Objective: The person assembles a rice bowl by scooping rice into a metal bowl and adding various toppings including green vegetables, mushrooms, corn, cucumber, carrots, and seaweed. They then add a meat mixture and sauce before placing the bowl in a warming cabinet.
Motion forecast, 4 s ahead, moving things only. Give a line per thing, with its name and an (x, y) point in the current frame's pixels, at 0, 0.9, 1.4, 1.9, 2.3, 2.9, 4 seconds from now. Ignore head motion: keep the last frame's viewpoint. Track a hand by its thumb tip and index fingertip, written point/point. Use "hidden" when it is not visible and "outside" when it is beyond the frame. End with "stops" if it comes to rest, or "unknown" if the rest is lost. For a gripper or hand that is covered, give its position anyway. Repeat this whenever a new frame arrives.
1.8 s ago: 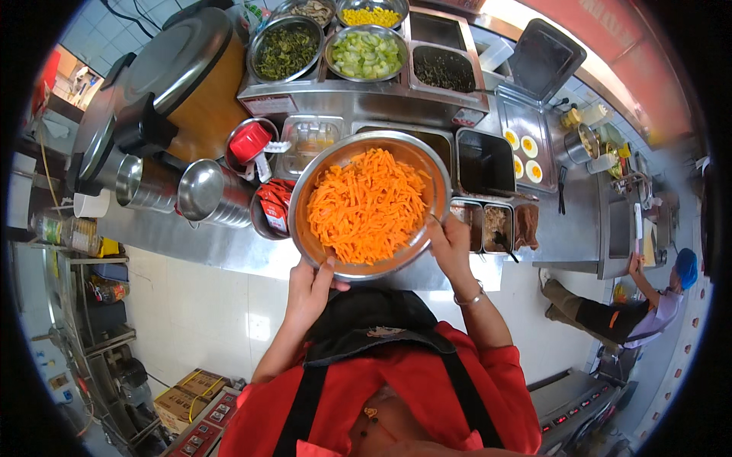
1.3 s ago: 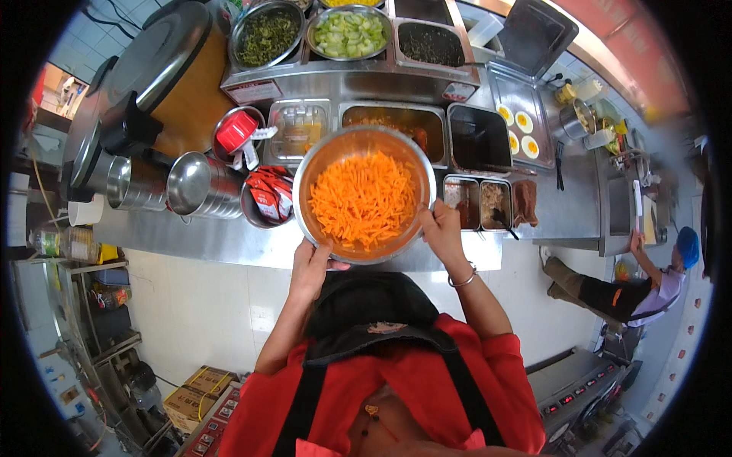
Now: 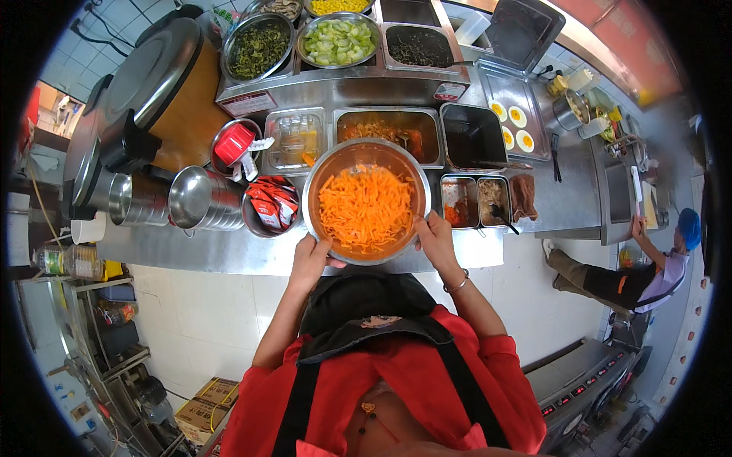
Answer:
steel bowl of shredded carrots: (366, 201) (358, 187) (360, 189) (363, 191) (368, 190) (364, 196) (442, 12)
left hand: (325, 235)/(333, 234) (355, 193)/(355, 181) (369, 182)/(369, 173) (392, 404)/(420, 394) (376, 248)/(382, 230) (347, 199)/(352, 193) (327, 245)/(305, 225)
right hand: (416, 217)/(415, 224) (408, 204)/(406, 208) (409, 206)/(405, 208) (417, 208)/(422, 223) (420, 210)/(422, 222) (416, 214)/(417, 223) (498, 38)/(494, 46)

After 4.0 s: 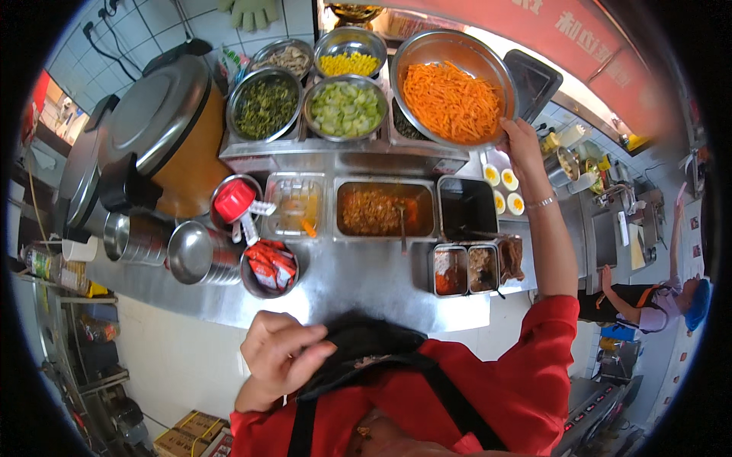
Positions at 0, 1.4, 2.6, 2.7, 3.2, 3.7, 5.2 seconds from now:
steel bowl of shredded carrots: (453, 90) (427, 63) stops
left hand: (336, 342)/(319, 328) (303, 309)/(299, 310) (228, 316)/(233, 310) (230, 313)/(237, 306) (225, 325)/(238, 331) (247, 328)/(246, 329) (243, 331)/(245, 330)
right hand: (503, 117)/(498, 125) (382, 304)/(371, 289) (430, 323)/(415, 324) (431, 323)/(417, 326) stops

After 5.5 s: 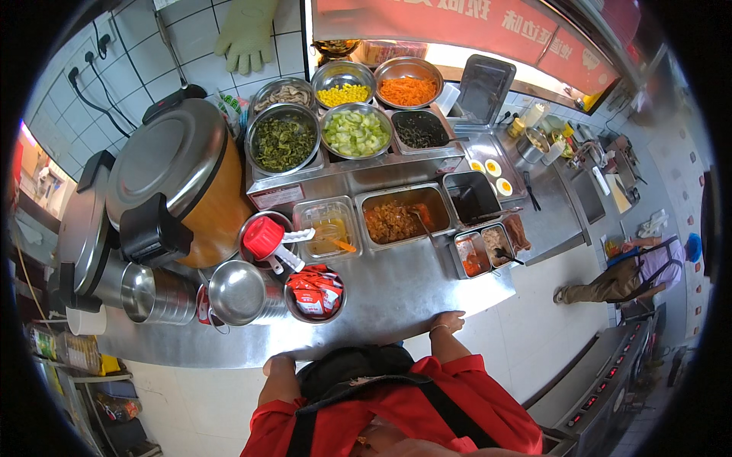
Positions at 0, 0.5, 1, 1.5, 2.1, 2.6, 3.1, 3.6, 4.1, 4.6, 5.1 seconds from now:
left hand: (287, 373)/(287, 372) (286, 375)/(287, 374) (288, 375)/(287, 372) (288, 370)/(286, 370) (290, 365)/(289, 367) (290, 359)/(287, 359) (283, 358)/(287, 357) (278, 362)/(282, 360) (278, 363)/(283, 359) (280, 361)/(285, 357) (297, 358)/(289, 360)
right hand: (465, 312)/(457, 319) (465, 312)/(456, 319) (465, 312)/(456, 319) (464, 312)/(454, 319) (464, 309)/(454, 316) (465, 308)/(457, 315) (465, 302)/(457, 308) (461, 287)/(453, 294) (460, 289)/(451, 296) (459, 289)/(449, 296) (462, 306)/(459, 315)

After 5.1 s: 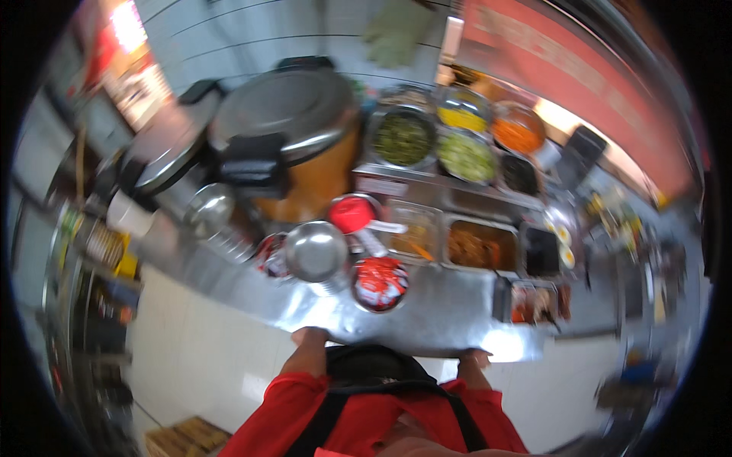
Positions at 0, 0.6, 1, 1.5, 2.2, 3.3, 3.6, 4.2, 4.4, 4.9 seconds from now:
left hand: (325, 339)/(315, 339) (306, 350)/(305, 346) (307, 347)/(306, 346) (311, 345)/(307, 345) (311, 344)/(308, 342) (315, 339)/(308, 342) (314, 340)/(309, 342) (314, 337)/(307, 338) (315, 338)/(307, 339) (309, 346)/(308, 340)

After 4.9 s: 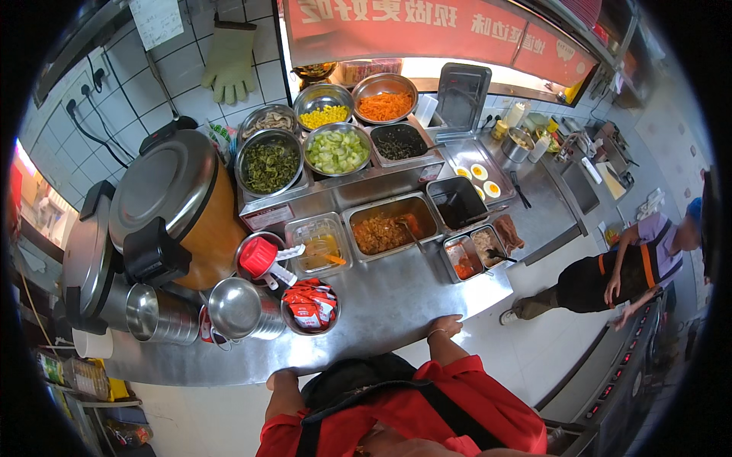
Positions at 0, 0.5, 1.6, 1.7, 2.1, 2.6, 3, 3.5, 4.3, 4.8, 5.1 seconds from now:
left hand: (293, 385)/(290, 380) (292, 387)/(289, 382) (292, 384)/(289, 381) (292, 384)/(288, 381) (293, 384)/(290, 382) (293, 387)/(291, 384) (293, 386)/(291, 386) (296, 382)/(293, 381) (287, 382)/(288, 384) (297, 412)/(298, 412) (317, 409)/(318, 413)
right hand: (461, 315)/(454, 323) (460, 315)/(453, 322) (461, 314)/(454, 322) (461, 314)/(453, 322) (460, 315)/(453, 322) (461, 314)/(452, 321) (462, 314)/(453, 322) (464, 314)/(456, 322) (473, 265)/(469, 261) (361, 160)/(366, 168) (364, 151)/(366, 155)

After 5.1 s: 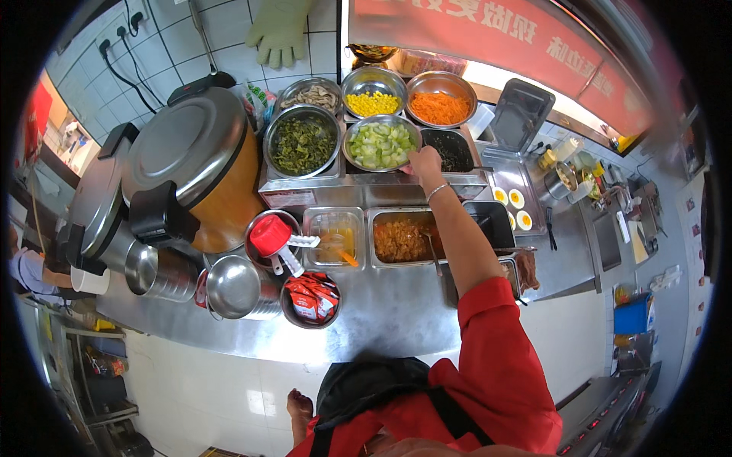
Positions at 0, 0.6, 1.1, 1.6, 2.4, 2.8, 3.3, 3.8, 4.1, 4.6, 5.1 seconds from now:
steel bowl of sliced cucumber: (382, 144) (524, 266) (564, 361) (614, 306) (628, 242) (629, 236) (631, 237) stops
left hand: (292, 390)/(292, 394) (412, 343)/(412, 342) (546, 352)/(544, 348) (601, 304)/(600, 302) (628, 250)/(627, 250) (632, 246)/(632, 247) (635, 247)/(636, 249) (637, 249)/(637, 250) stops
right hand: (410, 152)/(411, 156) (540, 283)/(540, 283) (571, 364)/(571, 364) (625, 320)/(627, 317) (625, 237)/(628, 229) (628, 233)/(631, 224) (631, 233)/(633, 224) stops

